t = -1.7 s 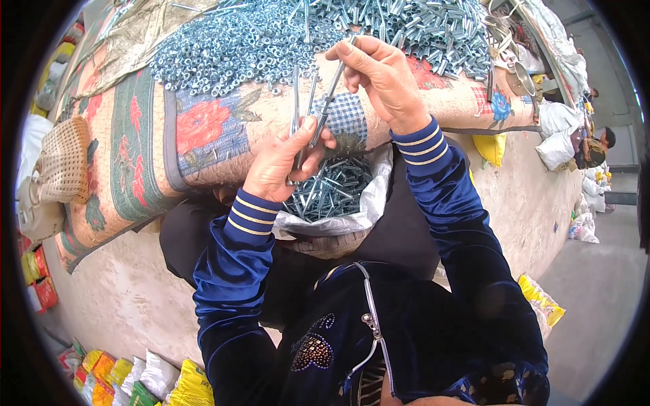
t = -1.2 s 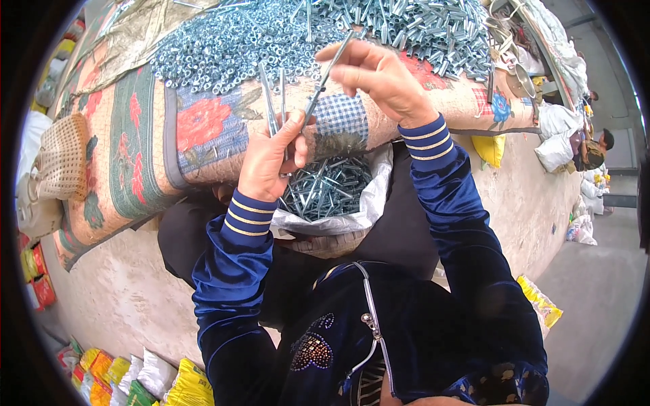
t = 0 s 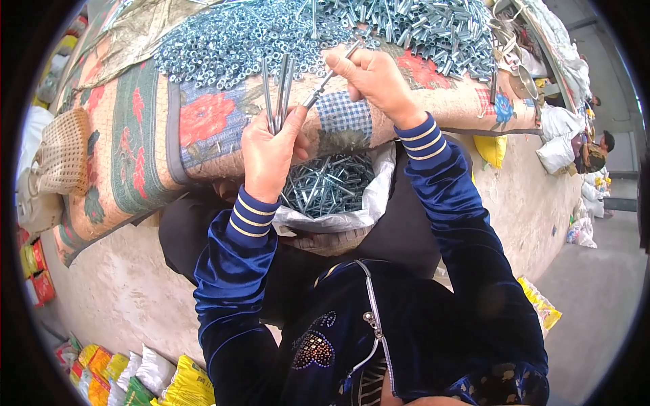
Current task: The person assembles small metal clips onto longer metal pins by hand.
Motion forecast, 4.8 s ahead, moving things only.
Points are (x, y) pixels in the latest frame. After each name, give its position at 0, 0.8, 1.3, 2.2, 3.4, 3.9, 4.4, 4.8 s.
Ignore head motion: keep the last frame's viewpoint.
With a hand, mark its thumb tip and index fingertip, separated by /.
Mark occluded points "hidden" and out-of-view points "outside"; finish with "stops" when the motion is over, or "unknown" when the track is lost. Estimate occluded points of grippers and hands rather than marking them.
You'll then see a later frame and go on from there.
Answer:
long steel bolt: (285, 96) (279, 99) (290, 91) (290, 95) (297, 101) (296, 99) (278, 95) (296, 106)
long steel bolt: (280, 95) (275, 99) (284, 89) (279, 88) (282, 98) (274, 94) (255, 92) (269, 95)
long steel bolt: (268, 98) (268, 100) (275, 94) (257, 98) (259, 103) (255, 104) (238, 103) (250, 102)
left hand: (301, 109)/(300, 114) (290, 110)/(294, 116) (292, 105)/(303, 104) (285, 102)/(292, 110) (291, 109)/(294, 112) (289, 108)/(289, 111) (269, 102)/(270, 105) (278, 106)/(282, 109)
right hand: (335, 61)/(326, 65) (325, 98)/(327, 95) (361, 28)/(368, 18) (369, 52)/(371, 50) (322, 61)/(321, 59) (318, 61)/(312, 52) (304, 66)/(306, 60) (320, 71)/(315, 60)

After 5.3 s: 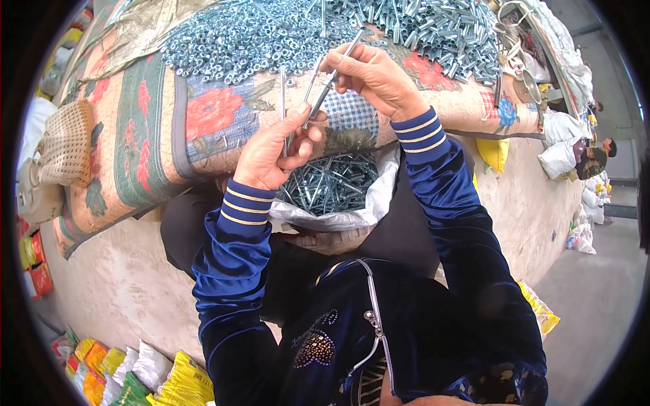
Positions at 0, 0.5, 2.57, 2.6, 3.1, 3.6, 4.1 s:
long steel bolt: (307, 95) (295, 93) (288, 94) (289, 93) (304, 87) (289, 88) (314, 96)
long steel bolt: (283, 105) (268, 97) (265, 96) (265, 95) (294, 99) (279, 94) (295, 97)
left hand: (302, 107)/(316, 116) (307, 107)/(307, 111) (297, 108)/(297, 109) (297, 107)/(297, 108) (299, 110)/(296, 110) (290, 106)/(300, 102) (306, 110)/(317, 114)
right hand: (333, 57)/(324, 62) (347, 53)/(334, 53) (334, 54)/(318, 58) (333, 58)/(322, 62) (314, 83)/(314, 86) (393, 31)/(402, 25) (367, 57)/(350, 44)

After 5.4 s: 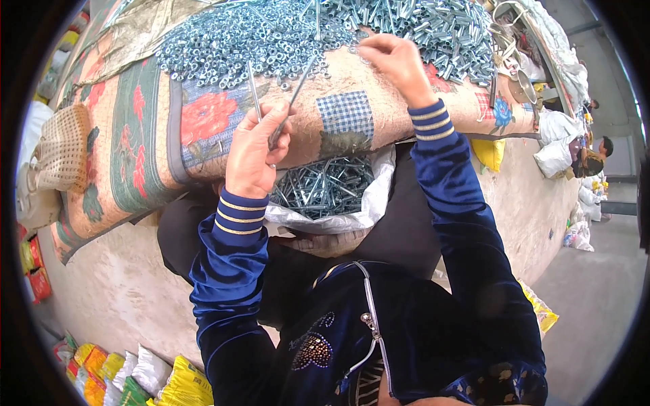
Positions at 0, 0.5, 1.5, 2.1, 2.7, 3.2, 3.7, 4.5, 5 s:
long steel bolt: (291, 100) (277, 100) (294, 104) (273, 93) (302, 108) (300, 108) (326, 91) (331, 77) (329, 78)
long steel bolt: (256, 100) (248, 105) (259, 104) (239, 103) (268, 104) (268, 112) (291, 105) (276, 100) (272, 102)
left hand: (280, 110)/(282, 113) (266, 109)/(273, 107) (288, 114)/(284, 113) (265, 105)/(266, 103) (292, 117)/(291, 117) (278, 110)/(294, 118) (301, 115)/(304, 125) (301, 113)/(297, 117) (299, 117)/(297, 122)
right hand: (351, 58)/(350, 52) (360, 55)/(367, 53) (322, 64)/(315, 56) (298, 66)/(296, 62) (329, 69)/(324, 62) (304, 87)/(302, 96) (333, 62)/(322, 73) (325, 73)/(323, 79) (327, 87)/(321, 86)

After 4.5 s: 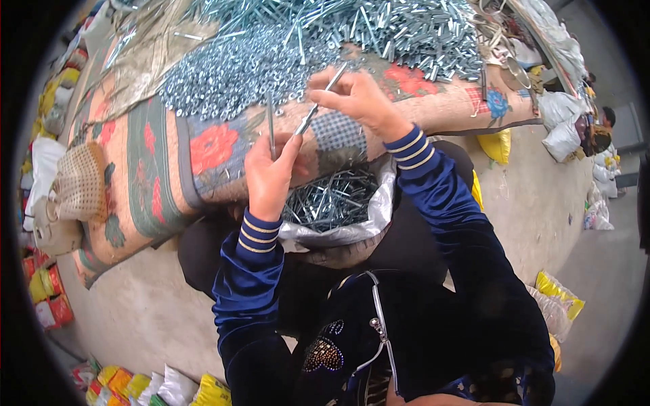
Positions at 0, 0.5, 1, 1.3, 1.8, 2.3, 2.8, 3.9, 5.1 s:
long steel bolt: (271, 130) (267, 132) (269, 132) (270, 133) (262, 124) (303, 128) (316, 137) (266, 121) (290, 130)
short metal sleeve: hidden hidden hidden hidden hidden (337, 75) (340, 102) (266, 159) (282, 163)
left hand: (295, 139)/(293, 142) (293, 143)/(293, 147) (293, 143)/(291, 147) (293, 142)/(292, 146) (270, 139)/(282, 134) (298, 144)/(313, 141) (311, 152)/(325, 151) (262, 137)/(265, 137) (281, 142)/(285, 144)
right hand: (312, 99)/(313, 103) (313, 113)/(310, 111) (317, 87)/(317, 95) (312, 99)/(309, 99) (369, 67)/(377, 66) (351, 77)/(340, 67) (350, 105)/(335, 101) (314, 88)/(315, 81) (311, 84)/(304, 74)

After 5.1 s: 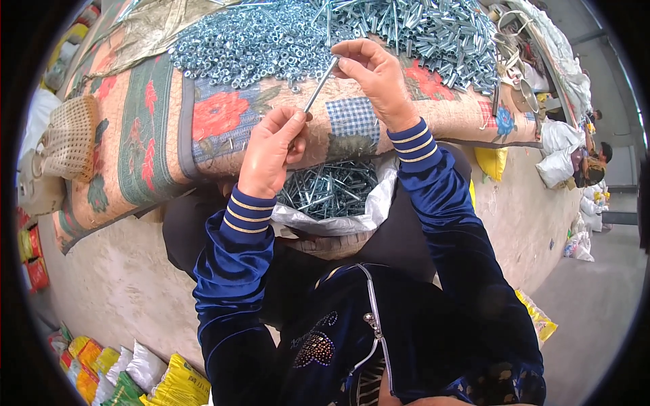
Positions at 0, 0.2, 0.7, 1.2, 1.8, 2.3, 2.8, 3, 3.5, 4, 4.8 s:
long steel bolt: (310, 104) (312, 104) (310, 104) (288, 93) (308, 101) (333, 88) (336, 84) (330, 82) (331, 142) hidden hidden
short metal sleeve: (296, 137) (297, 140) (297, 139) (294, 135) (291, 131) (317, 111) (314, 107) (311, 106) hidden hidden hidden
left hand: (299, 114)/(302, 117) (303, 113)/(310, 120) (302, 115)/(310, 122) (280, 111)/(281, 107) (284, 101)/(304, 104) (305, 118)/(310, 127) (308, 115)/(305, 122) (308, 118)/(304, 126) (315, 149)/(309, 150) (333, 87)/(331, 96) (329, 100)/(323, 110)
right hand: (341, 62)/(335, 51) (342, 60)/(337, 46) (339, 60)/(334, 45) (313, 68)/(315, 64) (308, 97)/(302, 99) (333, 72)/(328, 78) (342, 58)/(330, 66) (335, 73)/(327, 67) (334, 137)/(334, 128) (381, 40)/(380, 25) outside

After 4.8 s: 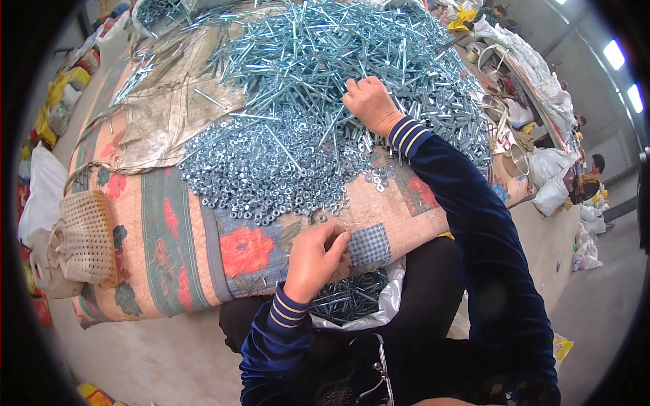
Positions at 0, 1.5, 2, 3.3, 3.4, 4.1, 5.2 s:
handful of long steel bolts: (416, 71) (415, 59) (459, 94) (400, 121) (399, 123) (432, 142) (369, 162)
left hand: (347, 236)/(341, 242) (354, 242)/(348, 243) (350, 237)/(347, 239) (355, 235)/(348, 237) (355, 234)/(348, 236) (350, 227)/(347, 230) (353, 237)/(351, 243)
right hand: (354, 103)/(352, 99) (401, 53)/(417, 52) (447, 80)/(451, 79) (380, 127)/(394, 122) (381, 128)/(397, 123) (433, 119)/(435, 115) (364, 182)/(377, 175)

